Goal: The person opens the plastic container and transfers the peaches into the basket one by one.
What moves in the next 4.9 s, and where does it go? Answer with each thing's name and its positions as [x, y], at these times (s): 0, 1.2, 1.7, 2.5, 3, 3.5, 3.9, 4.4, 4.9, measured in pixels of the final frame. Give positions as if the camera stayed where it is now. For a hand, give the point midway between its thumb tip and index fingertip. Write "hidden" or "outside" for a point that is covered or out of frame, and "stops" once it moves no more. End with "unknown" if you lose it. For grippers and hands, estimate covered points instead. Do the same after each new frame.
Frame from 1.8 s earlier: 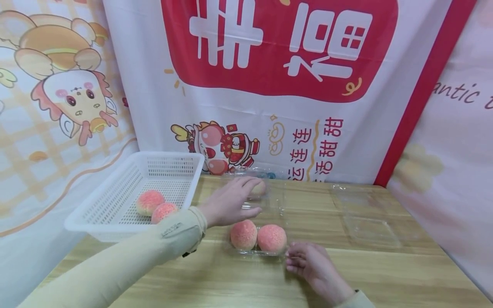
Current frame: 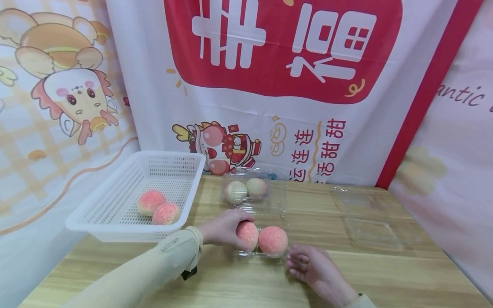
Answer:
pink peach: [246, 235] [246, 232] [245, 219] [160, 174] [127, 192] [125, 209] [126, 211] stops
left hand: [249, 236] [249, 235] [248, 219] [165, 179] [129, 196] [130, 208] [130, 207] [130, 208] [131, 203]

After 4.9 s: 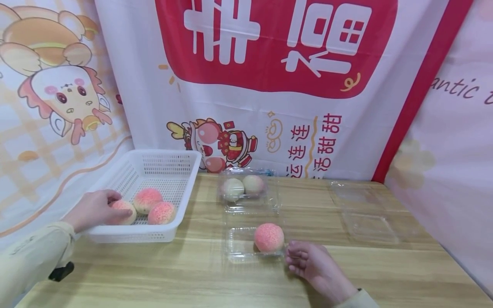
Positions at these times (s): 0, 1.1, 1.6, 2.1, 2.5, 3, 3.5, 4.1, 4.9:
pink peach: [269, 238] [269, 238] [269, 238] [271, 239] [271, 240] [271, 239] [271, 240] [268, 238] [258, 206]
left hand: [125, 203] [243, 222] [260, 232] [268, 237] [270, 238] [270, 238] [269, 238] [267, 237] [256, 205]

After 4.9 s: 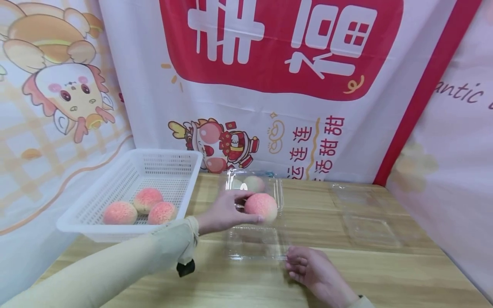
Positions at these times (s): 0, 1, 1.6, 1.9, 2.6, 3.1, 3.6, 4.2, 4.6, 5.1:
pink peach: [261, 208] [165, 160] [174, 181] [174, 186] [176, 190] stops
clear plastic clamshell container: [257, 227] [253, 228] [253, 229] [252, 228] [252, 228] [252, 230] [254, 233] [259, 241] [259, 240] [268, 248]
left hand: [258, 207] [165, 161] [172, 183] [172, 188] [178, 174] [205, 165] [230, 210] [220, 230] [224, 232] [230, 226]
right hand: [283, 252] [283, 252] [283, 251] [283, 251] [283, 252] [282, 253] [289, 246] [289, 242] [288, 243] [297, 234]

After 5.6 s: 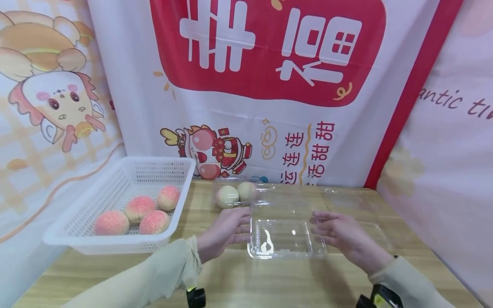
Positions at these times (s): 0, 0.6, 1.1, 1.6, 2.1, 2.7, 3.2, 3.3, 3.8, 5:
clear plastic clamshell container: [283, 228] [302, 205] [306, 205] [307, 210] stops
clear plastic container with two pale peaches: [237, 194] [237, 194] [237, 194] [237, 194] [237, 194] [237, 194] [239, 194] [238, 193] [238, 194] [244, 187]
left hand: [246, 210] [271, 183] [279, 181] [279, 182] [253, 175] [214, 178] [212, 185] [214, 188] [215, 189] [220, 186]
right hand: [311, 221] [329, 202] [333, 204] [330, 199] [292, 184] [269, 185] [264, 189] stops

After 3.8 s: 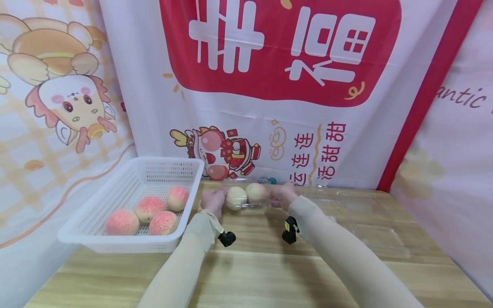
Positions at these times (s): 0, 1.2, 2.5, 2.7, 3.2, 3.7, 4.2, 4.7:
clear plastic container with two pale peaches: [246, 195] [252, 189] [258, 240] [256, 246] [258, 256] [254, 260] [254, 258] [254, 256]
left hand: [223, 190] [228, 187] [223, 233] [221, 240] [221, 249] [218, 253] [216, 252] [218, 244]
right hand: [274, 193] [272, 193] [287, 245] [286, 250] [290, 255] [284, 263] [286, 265] [288, 266]

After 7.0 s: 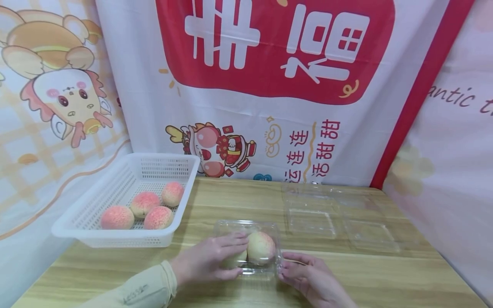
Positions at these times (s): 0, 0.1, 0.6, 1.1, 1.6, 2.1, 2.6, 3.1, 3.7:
left hand: [243, 258] [243, 258] [243, 258] [243, 257] [243, 256] [243, 256] [243, 257] [242, 250] [246, 222]

